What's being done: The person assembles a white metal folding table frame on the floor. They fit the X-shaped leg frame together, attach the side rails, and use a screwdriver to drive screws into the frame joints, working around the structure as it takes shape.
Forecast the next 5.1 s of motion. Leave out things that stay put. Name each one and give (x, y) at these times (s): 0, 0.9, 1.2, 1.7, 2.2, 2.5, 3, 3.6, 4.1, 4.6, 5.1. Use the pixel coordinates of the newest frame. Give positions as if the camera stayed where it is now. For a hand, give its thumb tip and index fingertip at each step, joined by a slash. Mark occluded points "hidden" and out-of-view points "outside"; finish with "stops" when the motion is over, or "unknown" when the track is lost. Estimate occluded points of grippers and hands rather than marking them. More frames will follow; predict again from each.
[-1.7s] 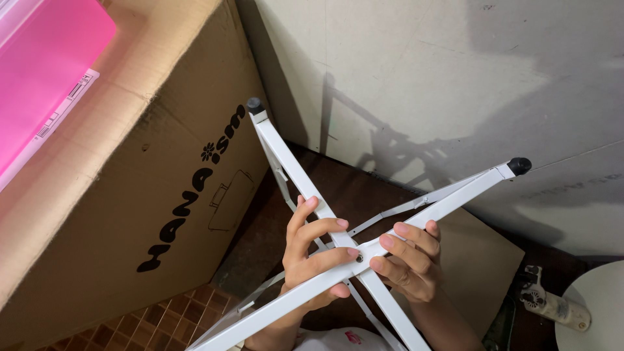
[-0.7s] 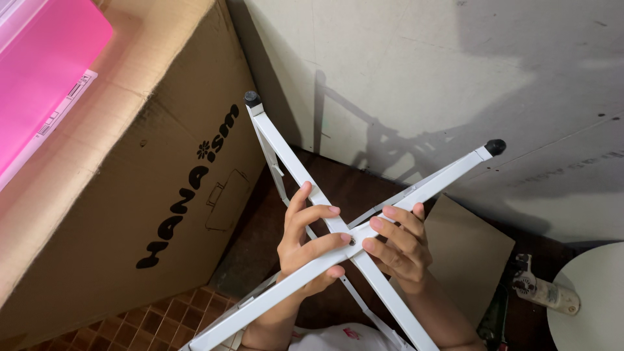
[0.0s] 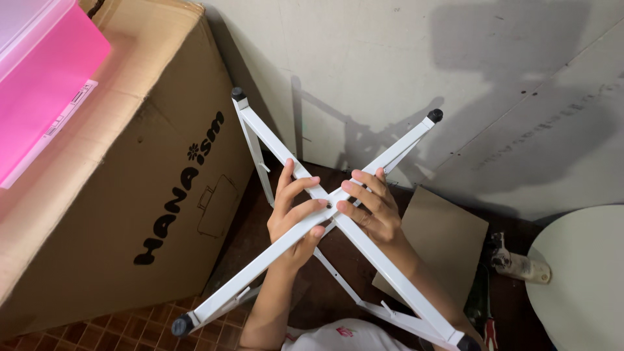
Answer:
white metal table frame: (330, 208) (343, 209) (341, 207) (341, 211) (346, 212) (350, 215) (345, 216) (342, 206) stops
left hand: (324, 229)/(324, 202) (339, 226)/(332, 197) (334, 217)/(328, 188) (333, 220)/(326, 188) (341, 223)/(333, 191) (342, 237)/(341, 203) (343, 235)/(336, 208) (339, 230)/(332, 200) stops
right hand: (339, 215)/(336, 204) (366, 226)/(369, 218) (459, 282)/(460, 275) (465, 311)/(464, 311) (475, 335)/(473, 328) outside (353, 212)/(340, 206) (340, 217)/(324, 210) (344, 216)/(329, 211) (348, 217)/(331, 213) (336, 219)/(326, 213)

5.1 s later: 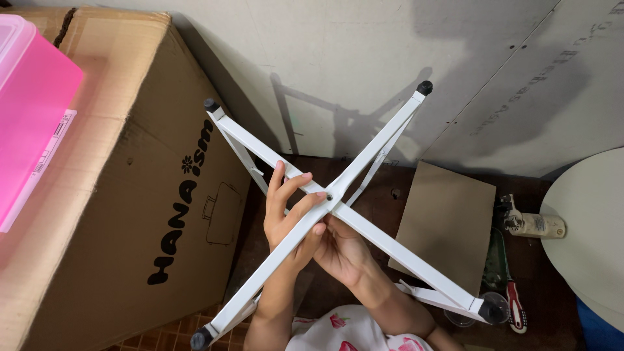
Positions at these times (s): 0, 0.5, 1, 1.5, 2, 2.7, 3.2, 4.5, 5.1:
white metal table frame: (330, 198) (329, 196) (330, 197) (333, 193) (325, 188) (312, 183) (317, 189) (331, 200) (324, 198)
small metal bolt: hidden (329, 194) (329, 193) (334, 188) (323, 179) (303, 172) (311, 178) (329, 191) hidden
left hand: (325, 222)/(320, 193) (325, 219)/(318, 191) (322, 216)/(321, 192) (329, 186)/(324, 183) (321, 171)/(313, 179) (311, 178)/(297, 169) (319, 187)/(303, 174) (325, 172)/(318, 187) (318, 173)/(313, 182)
right hand: (333, 210)/(322, 206) (335, 203)/(323, 198) (375, 206)/(332, 204) (382, 196)/(338, 191) outside (478, 281)/(480, 278) (480, 284)/(481, 283) (341, 192)/(336, 188) (330, 201)/(309, 201)

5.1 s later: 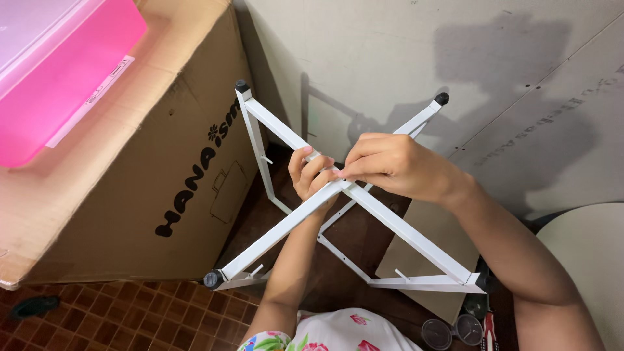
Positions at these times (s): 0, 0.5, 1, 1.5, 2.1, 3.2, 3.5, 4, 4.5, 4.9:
white metal table frame: (341, 187) (341, 187) (343, 184) (344, 183) (345, 183) (345, 184) (346, 181) (352, 188) (353, 191) (345, 210)
left hand: (341, 163)/(335, 170) (342, 164)/(335, 171) (344, 166)/(334, 169) (344, 163)/(335, 169) (344, 165)/(336, 169) (342, 167)/(338, 168) (355, 177)/(337, 163) (355, 184)/(351, 169) (364, 182)/(352, 164) (340, 142)/(332, 122)
right hand: (356, 180)/(339, 175) (356, 183)/(339, 177) (351, 180)/(343, 172) (352, 187)/(341, 169) (359, 182)/(350, 168) (360, 183)/(358, 169) (381, 179)/(382, 153) (441, 233)/(435, 219) (427, 300)/(423, 291) (369, 317)/(371, 292)

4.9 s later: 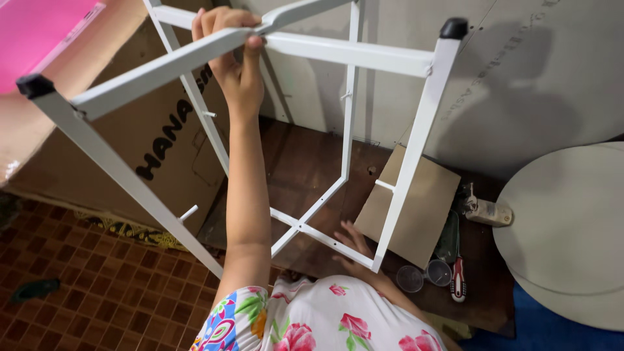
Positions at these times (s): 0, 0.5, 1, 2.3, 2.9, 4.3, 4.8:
white metal table frame: (278, 112) (272, 125) (313, 160) (317, 196) (323, 203) (294, 146) (302, 147)
left hand: (259, 34)/(260, 27) (242, 16)/(244, 26) (283, 5)/(281, 12) (260, 128)/(269, 132) (303, 90)/(274, 114) (279, 201)/(283, 203) (299, 195)/(304, 193)
right hand: (334, 258)/(336, 234) (307, 234)/(303, 230) (340, 285)/(337, 279) (363, 298)/(359, 278) (363, 281)/(357, 264) (290, 97)/(298, 105) (297, 96)/(304, 106)

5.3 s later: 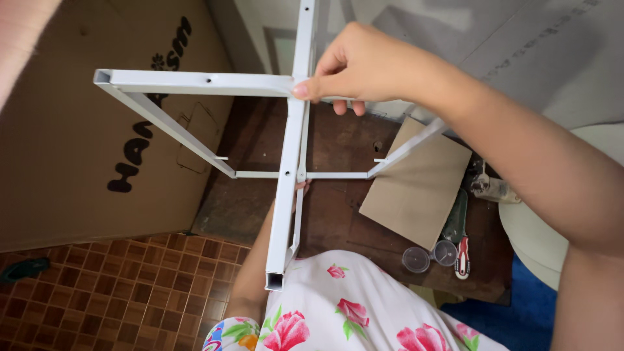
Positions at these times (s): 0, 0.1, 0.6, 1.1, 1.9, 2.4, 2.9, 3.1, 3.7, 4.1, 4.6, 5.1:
white metal table frame: (296, 132) (295, 128) (268, 125) (259, 127) (271, 137) (288, 142) (295, 145) (295, 143) (296, 142) (297, 140) stops
red and white screwdriver: (463, 253) (463, 253) (463, 253) (463, 253) (520, 266) (335, 180) (323, 166) (323, 166) (312, 178) (302, 166) stops
right hand: (301, 94)/(320, 103) (300, 90)/(324, 89) (434, 151)/(459, 113) (452, 259)/(473, 240) (536, 266)/(567, 260) (338, 185)/(346, 165) (321, 171)/(327, 150) (321, 171)/(326, 151) (312, 186)/(301, 172) (293, 172)/(292, 154) (294, 160)/(295, 148) (291, 163)/(285, 155)

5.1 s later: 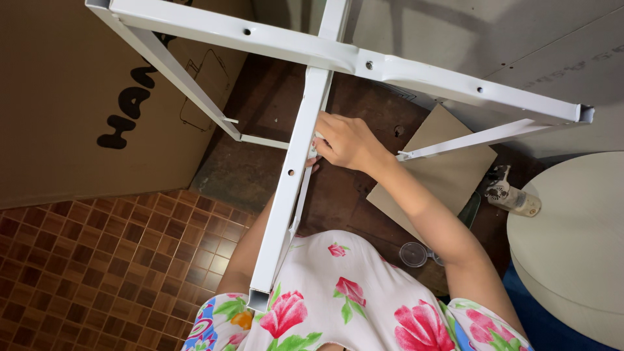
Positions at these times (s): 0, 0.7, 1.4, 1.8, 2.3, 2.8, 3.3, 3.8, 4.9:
white metal table frame: (322, 110) (321, 109) (320, 107) (320, 107) (319, 106) (320, 106) (320, 106) (318, 104) (316, 97)
right hand: (316, 139)/(311, 129) (313, 146)/(311, 133) (310, 146)/(330, 131) (312, 139)/(319, 131) (318, 144)/(322, 124) (318, 150)/(312, 112) (311, 147)/(311, 125) (315, 147)/(318, 120) (312, 141)/(315, 134)

